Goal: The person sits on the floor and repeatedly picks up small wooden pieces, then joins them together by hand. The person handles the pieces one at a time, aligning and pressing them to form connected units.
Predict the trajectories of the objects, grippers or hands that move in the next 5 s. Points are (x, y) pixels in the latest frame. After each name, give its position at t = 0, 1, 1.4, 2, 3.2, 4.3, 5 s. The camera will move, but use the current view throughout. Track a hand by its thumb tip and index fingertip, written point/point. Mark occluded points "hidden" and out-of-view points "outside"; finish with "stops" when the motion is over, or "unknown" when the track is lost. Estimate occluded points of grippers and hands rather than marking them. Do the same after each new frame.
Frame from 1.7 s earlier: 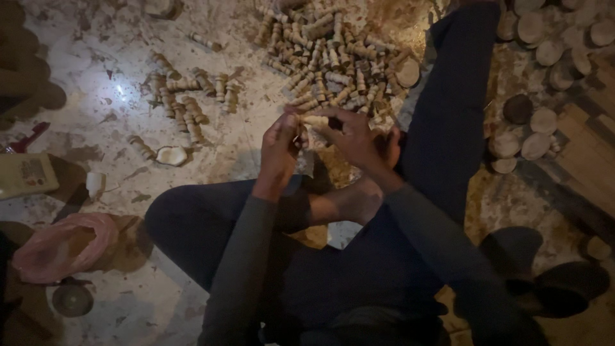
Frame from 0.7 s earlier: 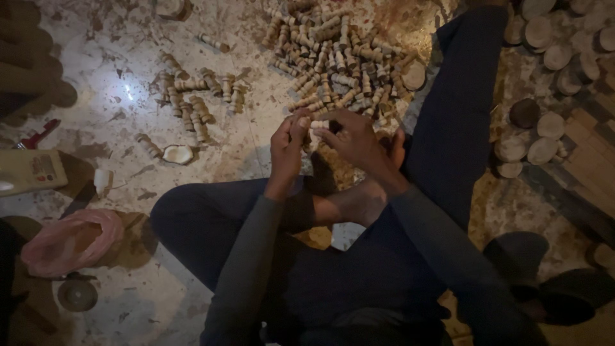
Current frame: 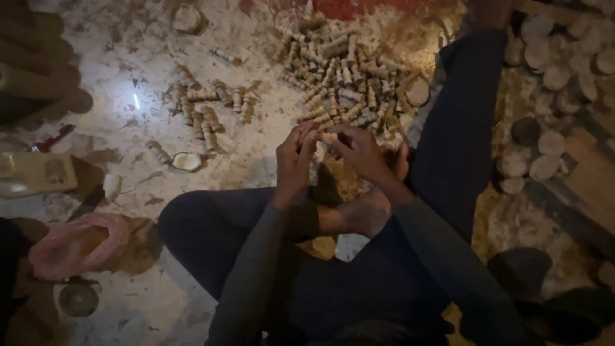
left hand: (312, 135)/(313, 127) (310, 133)/(318, 124) (310, 132)/(313, 119) (297, 124)/(307, 132) (311, 126)/(319, 123) (301, 126)/(310, 118) (315, 130)/(321, 127)
right hand: (326, 139)/(323, 134) (329, 144)/(328, 136) (327, 141)/(323, 131) (327, 138)/(326, 127) (330, 141)/(332, 132) (326, 141)/(330, 129) (335, 135)/(334, 127)

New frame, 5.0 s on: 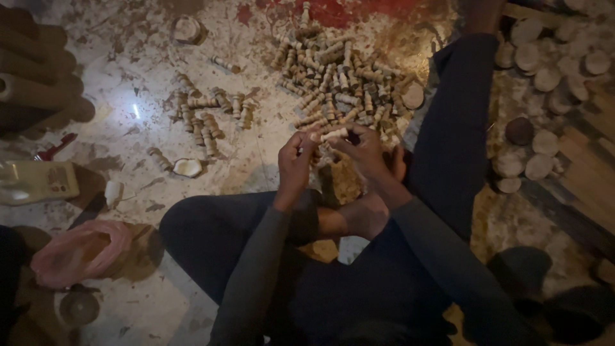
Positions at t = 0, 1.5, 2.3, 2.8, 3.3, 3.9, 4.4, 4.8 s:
small turned wooden spindle: (333, 136) (330, 151) (329, 141) (327, 142) (328, 142) (326, 149) stops
right hand: (333, 139)/(332, 132) (332, 146)/(335, 165) (334, 139)/(330, 144) (333, 146)/(333, 139) (331, 149)/(331, 144) (323, 153)/(317, 150) (325, 150)/(325, 144) (320, 153)/(314, 148)

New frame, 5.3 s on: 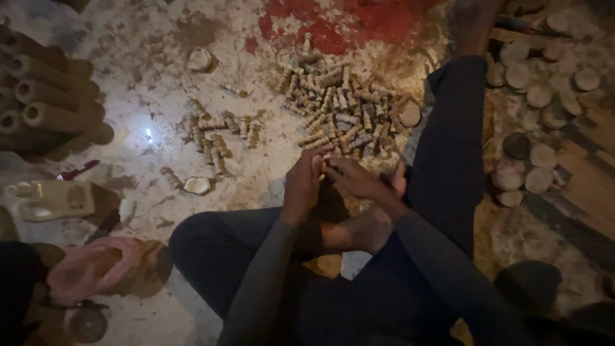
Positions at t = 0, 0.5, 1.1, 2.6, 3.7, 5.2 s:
left hand: (318, 158)/(321, 150) (322, 158)/(323, 149) (321, 158)/(321, 151) (300, 147)/(313, 144) (312, 152)/(318, 150) (305, 150)/(313, 146)
right hand: (324, 172)/(324, 173) (321, 175)/(315, 172) (330, 168)/(330, 158) (327, 164)/(331, 155) (331, 157)/(329, 150) (329, 160)/(332, 146)

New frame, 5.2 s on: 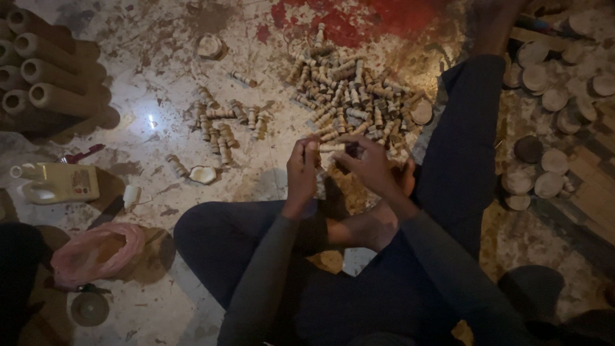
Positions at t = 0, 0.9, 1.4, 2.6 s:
small turned wooden spindle: (332, 148) (341, 150) stops
left hand: (312, 144)/(320, 140) (334, 156)/(335, 143) (338, 167)/(341, 153) (339, 159)/(339, 149)
right hand: (337, 155)/(340, 141) (345, 145)/(342, 152) (352, 141)/(358, 161) (345, 148)/(349, 155)

